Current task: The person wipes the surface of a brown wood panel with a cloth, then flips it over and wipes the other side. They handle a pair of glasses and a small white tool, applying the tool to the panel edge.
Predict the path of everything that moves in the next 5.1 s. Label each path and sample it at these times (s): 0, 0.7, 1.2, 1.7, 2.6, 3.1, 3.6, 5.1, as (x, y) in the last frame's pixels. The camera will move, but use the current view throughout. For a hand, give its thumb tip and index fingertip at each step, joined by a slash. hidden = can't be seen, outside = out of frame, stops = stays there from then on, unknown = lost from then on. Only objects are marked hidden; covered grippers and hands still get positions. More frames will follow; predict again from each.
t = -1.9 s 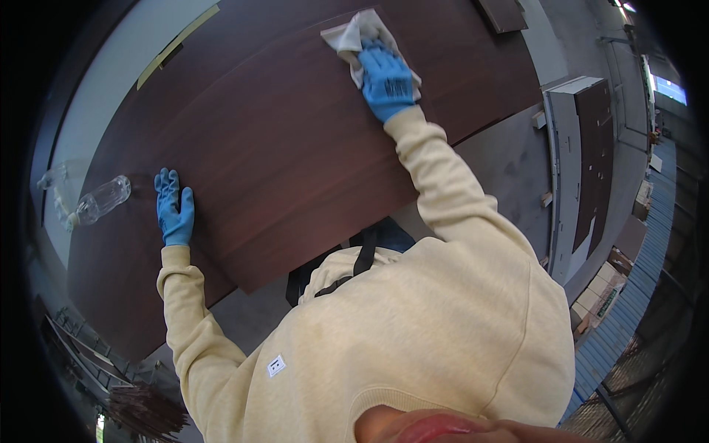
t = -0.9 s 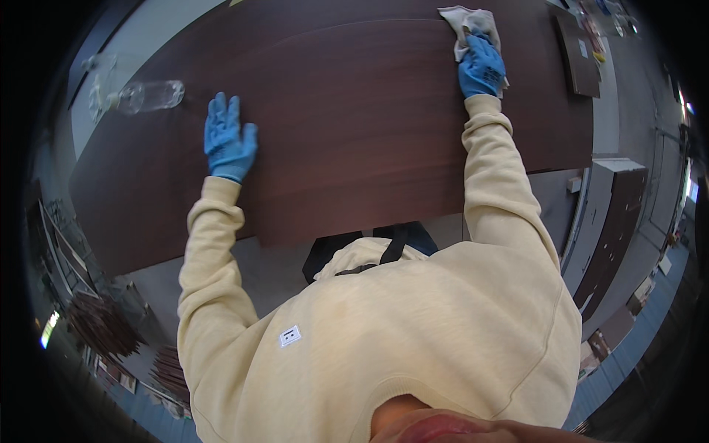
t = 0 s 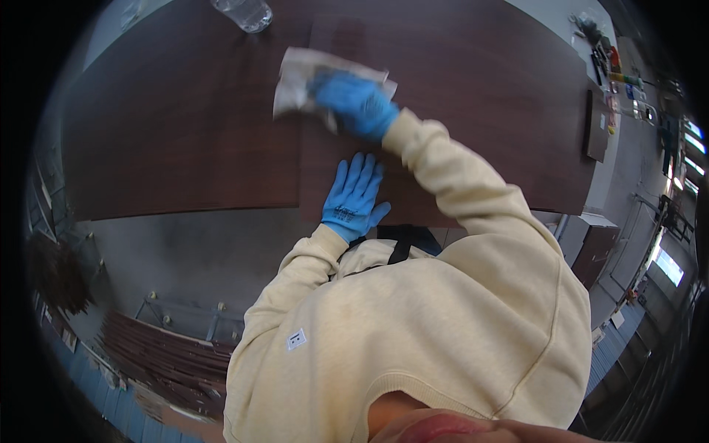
white wiping cloth: (315, 80) (581, 112) (558, 218) (527, 289) (580, 197) (594, 260) (589, 239) (171, 185)
left hand: (387, 206)/(380, 167) (377, 204)/(374, 165) (365, 205)/(361, 166) (374, 201)/(371, 162) (373, 200)/(369, 160) (373, 198)/(370, 157) (376, 195)/(367, 158) (326, 200)/(334, 192)
right hand: (334, 104)/(318, 98) (553, 107)/(555, 97) (552, 82)/(546, 74) (508, 279)/(508, 275) (527, 167)/(531, 160) (553, 242)/(561, 234) (579, 240)/(580, 234) (232, 138)/(216, 138)

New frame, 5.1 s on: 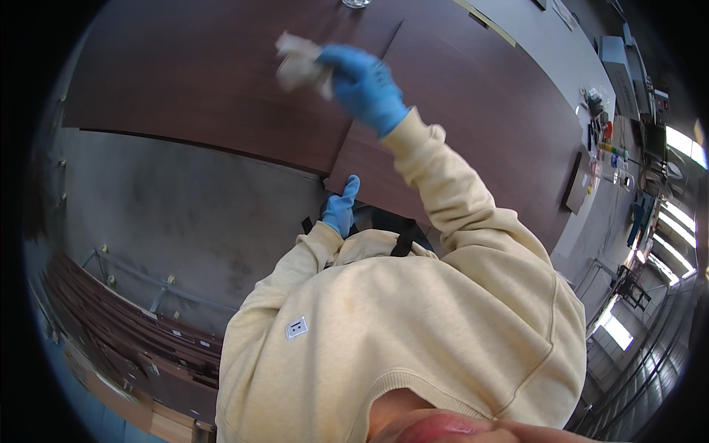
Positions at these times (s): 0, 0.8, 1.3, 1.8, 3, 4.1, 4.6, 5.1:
white wiping cloth: (301, 64) (494, 150) (576, 199) (599, 224) stops
brown wood panel with stickers: (460, 138) (450, 129) (434, 135) (438, 132) (438, 137) (471, 141) (433, 133) (415, 130)
left hand: (353, 179)/(358, 177) (342, 181)/(350, 179) (324, 168)/(320, 164) (311, 165)/(309, 164) (370, 51)/(334, 60) (465, 65)/(467, 32) (372, 98)/(352, 80) (346, 97)/(327, 78)
right hand: (325, 75)/(313, 66) (438, 138)/(442, 123) (544, 181)/(554, 176) (511, 229)/(499, 239) (557, 184)/(548, 181) (578, 188)/(576, 172) (545, 195)/(554, 171) (525, 186)/(534, 163)

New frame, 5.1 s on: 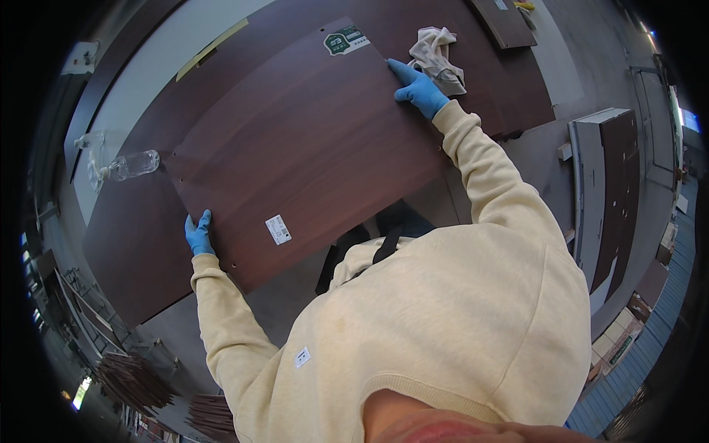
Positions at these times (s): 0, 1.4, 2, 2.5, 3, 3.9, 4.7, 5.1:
white wiping cloth: (436, 58) (464, 53) (374, 83) (364, 94) (294, 116) (243, 69) (304, 44) (309, 125)
left hand: (207, 209)/(195, 206) (119, 258)/(118, 255) (369, 118)/(362, 111) (326, 157)/(323, 146) (273, 181)/(250, 163) stops
right hand: (396, 96)/(387, 62) (474, 47)/(463, 43) (380, 80)/(376, 69) (387, 73)/(378, 69) (333, 133)/(319, 115) (274, 75)/(268, 63) (337, 58)/(326, 45) (351, 145)/(333, 130)

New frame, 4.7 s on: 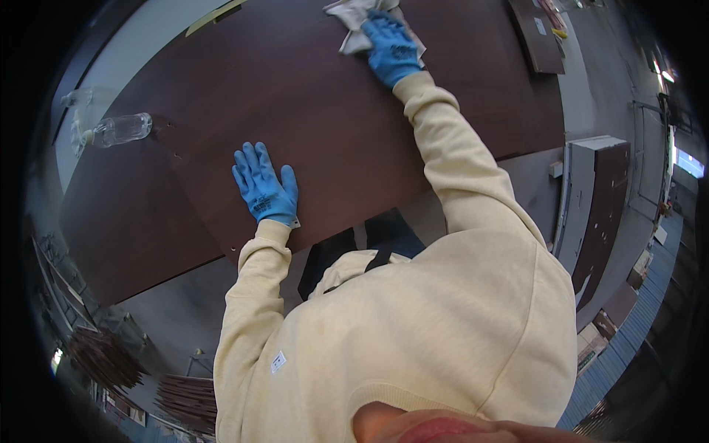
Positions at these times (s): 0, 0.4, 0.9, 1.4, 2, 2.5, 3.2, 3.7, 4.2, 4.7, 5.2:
white wiping cloth: (361, 22) (346, 114) (364, 128) (388, 137) (373, 166) (328, 182) (440, 91) (334, 99) (214, 111) (281, 245) (187, 167)
left hand: (284, 167)/(259, 142) (280, 169)/(257, 146) (280, 164)/(256, 143) (279, 162)/(255, 140) (280, 159)/(253, 137) (282, 159)/(255, 138) (282, 163)/(258, 142) (356, 202)/(330, 177) (376, 202)/(366, 177) (381, 205)/(376, 184) (375, 198)/(367, 175)
right hand: (370, 44)/(361, 27) (374, 139)/(358, 121) (372, 163)/(367, 144) (384, 174)/(383, 154) (393, 191)/(391, 172) (347, 204)/(333, 188) (425, 122)/(427, 99) (365, 129)/(347, 117) (225, 105)/(204, 101) (319, 244)/(303, 261) (223, 172)/(203, 177)

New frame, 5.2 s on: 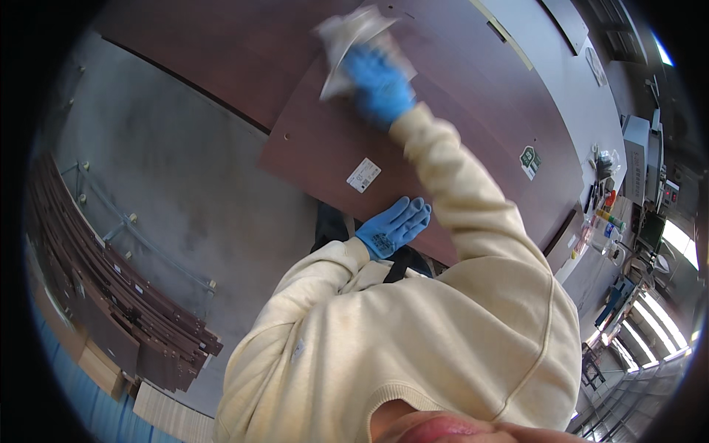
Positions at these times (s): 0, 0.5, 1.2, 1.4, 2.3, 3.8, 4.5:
white wiping cloth: (352, 42) (365, 9) (357, 6) (282, 82) (274, 156) (509, 206) (541, 227)
left hand: (409, 234)/(425, 215) (409, 235)/(424, 217) (405, 237)/(420, 220) (396, 239)/(408, 223) (394, 246)/(401, 228) (254, 147)/(250, 132) (242, 117)/(241, 132)
right hand: (360, 84)/(348, 63) (382, 36)/(377, 11) (360, 36)/(360, 12) (297, 116)/(283, 98) (286, 197)/(262, 191) (496, 227)/(510, 216) (512, 234)/(523, 227)

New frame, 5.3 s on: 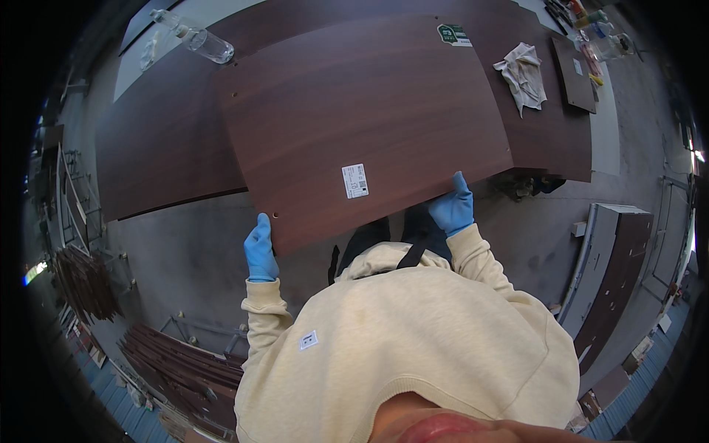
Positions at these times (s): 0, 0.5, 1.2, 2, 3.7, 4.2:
brown wood panel with stickers: (360, 120) (377, 117) (371, 146) (359, 148) (382, 139) (375, 106)
left hand: (266, 215)/(275, 217) (313, 248)/(307, 229) (431, 266)/(418, 258) (431, 249)/(433, 253) (399, 189)/(399, 197) (382, 186)/(394, 194)
right hand: (459, 173)/(443, 161) (491, 157)/(485, 148) (452, 85)/(448, 84) (415, 57)/(404, 58) (302, 20)/(309, 14) outside

